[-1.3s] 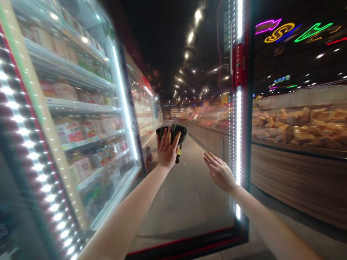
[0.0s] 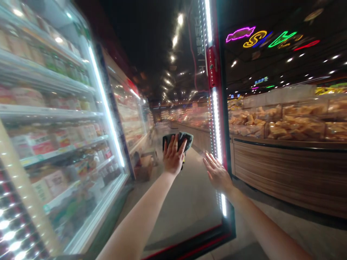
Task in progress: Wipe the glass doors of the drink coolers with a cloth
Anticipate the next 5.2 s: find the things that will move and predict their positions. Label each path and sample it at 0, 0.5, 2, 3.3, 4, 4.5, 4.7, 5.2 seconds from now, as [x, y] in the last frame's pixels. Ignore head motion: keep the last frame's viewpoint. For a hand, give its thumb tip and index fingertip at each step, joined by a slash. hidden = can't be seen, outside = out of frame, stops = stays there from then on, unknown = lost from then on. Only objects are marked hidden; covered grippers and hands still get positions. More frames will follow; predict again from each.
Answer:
dark green cleaning cloth: [177, 144] [188, 155] [220, 146] [208, 162] [198, 180] [183, 184] [192, 183] [177, 197]
left hand: [181, 154]/[186, 141] [188, 164]/[197, 156] [226, 155]/[235, 150] [211, 171]/[218, 164] [199, 187]/[207, 183] [186, 191]/[192, 183] [195, 191]/[203, 185] [180, 204]/[187, 199]
right hand: [211, 171]/[202, 159] [217, 175]/[209, 165] [233, 181]/[229, 166] [226, 185]/[219, 169] [216, 186]/[212, 173] [212, 188]/[208, 175] [208, 188]/[203, 174] [192, 196]/[185, 183]

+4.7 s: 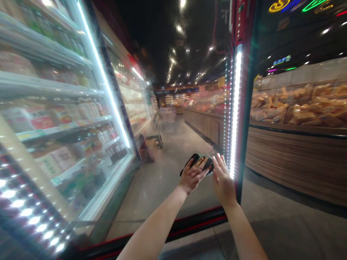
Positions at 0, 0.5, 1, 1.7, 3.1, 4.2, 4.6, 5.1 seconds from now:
dark green cleaning cloth: [198, 165] [181, 177] [159, 183] [138, 175] [99, 198] [57, 222] outside [9, 208]
left hand: [201, 173]/[210, 168] [184, 184]/[193, 180] [163, 188]/[170, 180] [139, 184]/[146, 174] [107, 206]/[104, 192] [63, 232]/[53, 218] [12, 224]/[14, 204] [27, 207]/[26, 193]
right hand: [216, 171]/[213, 157] [198, 178]/[192, 164] [183, 183]/[171, 170] [167, 183]/[154, 172] [135, 196]/[116, 188] [114, 207]/[91, 202] [103, 211]/[80, 205] [104, 216]/[82, 209]

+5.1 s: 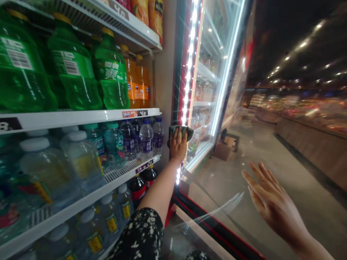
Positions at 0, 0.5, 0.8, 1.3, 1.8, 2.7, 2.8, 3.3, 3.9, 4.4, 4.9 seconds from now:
dark green cleaning cloth: [180, 135] [179, 151] [178, 161] [190, 158] [203, 165] [199, 159] [213, 163] [223, 161] [256, 169] [276, 180] [284, 203]
left hand: [185, 140]/[187, 131] [182, 157]/[184, 151] [180, 168]/[184, 161] [195, 167]/[192, 157] [210, 175]/[206, 164] [209, 166]/[201, 154] [220, 173]/[218, 162] [230, 174]/[229, 160] [262, 183]/[273, 172] [283, 194]/[293, 183] [278, 215]/[287, 201]
right hand: [252, 189]/[243, 171] [250, 191]/[241, 175] [253, 201]/[242, 183] [267, 209]/[254, 190] [267, 208]/[254, 190] [298, 225]/[284, 203] [301, 224]/[287, 202] [322, 228]/[310, 204] outside outside outside

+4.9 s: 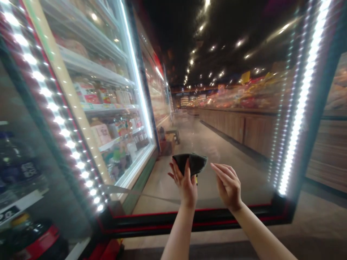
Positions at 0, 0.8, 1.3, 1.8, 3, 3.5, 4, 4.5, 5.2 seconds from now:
dark green cleaning cloth: [190, 163] [203, 166] [201, 169] [192, 178] [235, 155] [227, 164] [236, 151] [244, 168] [277, 169]
left hand: [191, 175]/[189, 161] [188, 180]/[195, 167] [178, 178]/[182, 165] [175, 180]/[173, 168] [196, 181]/[201, 169] [203, 181]/[208, 168] [210, 183]/[217, 171] [217, 188]/[226, 176] [219, 188]/[228, 177]
right hand: [218, 175]/[210, 165] [203, 174]/[196, 164] [193, 181]/[186, 171] [189, 188]/[178, 185] [230, 168]/[227, 158] [232, 172]/[222, 165] [240, 164]/[233, 151] [248, 177]/[242, 165] [274, 178]/[274, 163]

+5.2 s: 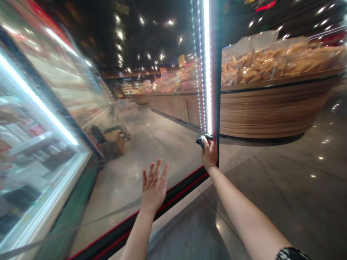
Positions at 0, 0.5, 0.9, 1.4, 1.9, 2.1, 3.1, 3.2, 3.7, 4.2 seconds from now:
dark green cleaning cloth: [205, 141] [215, 134] [201, 136] [201, 141] [190, 143] [180, 160] [163, 172] [173, 167] [150, 188] [126, 191]
left hand: [163, 179]/[168, 165] [162, 178]/[166, 164] [159, 179]/[162, 165] [153, 180]/[154, 166] [151, 182]/[152, 167] [150, 183]/[152, 167] [136, 195]/[131, 180] [133, 197]/[128, 182] [118, 212]/[108, 196] [104, 225]/[90, 209]
right hand: [205, 149]/[203, 137] [215, 143]/[212, 133] [201, 147]/[201, 137] [196, 149]/[198, 141] [189, 153]/[188, 144] [185, 164]/[178, 159] [170, 176]/[160, 173] [175, 173]/[167, 169] [159, 189]/[142, 193] [139, 195]/[118, 196]

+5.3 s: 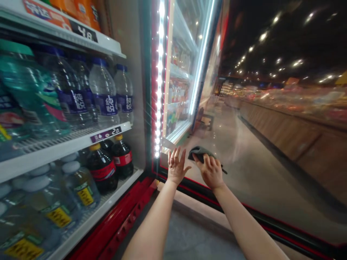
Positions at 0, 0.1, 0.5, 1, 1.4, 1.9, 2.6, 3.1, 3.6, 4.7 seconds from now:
dark green cleaning cloth: [202, 155] [201, 160] [185, 148] [163, 123] [157, 129] [159, 156] [169, 148] [173, 173] [180, 168] [205, 185]
left hand: [190, 166]/[186, 150] [188, 167]/[184, 151] [178, 166]/[173, 152] [165, 164]/[161, 151] [161, 166]/[157, 154] [159, 177]/[157, 166] [158, 172]/[154, 159] [157, 175]/[156, 160] [163, 175]/[164, 161] [184, 170]/[190, 159]
right hand: [203, 163]/[193, 153] [202, 168]/[190, 160] [186, 155]/[178, 147] [165, 134]/[156, 126] [157, 140]/[146, 133] [156, 164]/[149, 161] [165, 157]/[160, 152] [173, 181]/[167, 180] [180, 175]/[172, 171] [207, 192]/[197, 190]

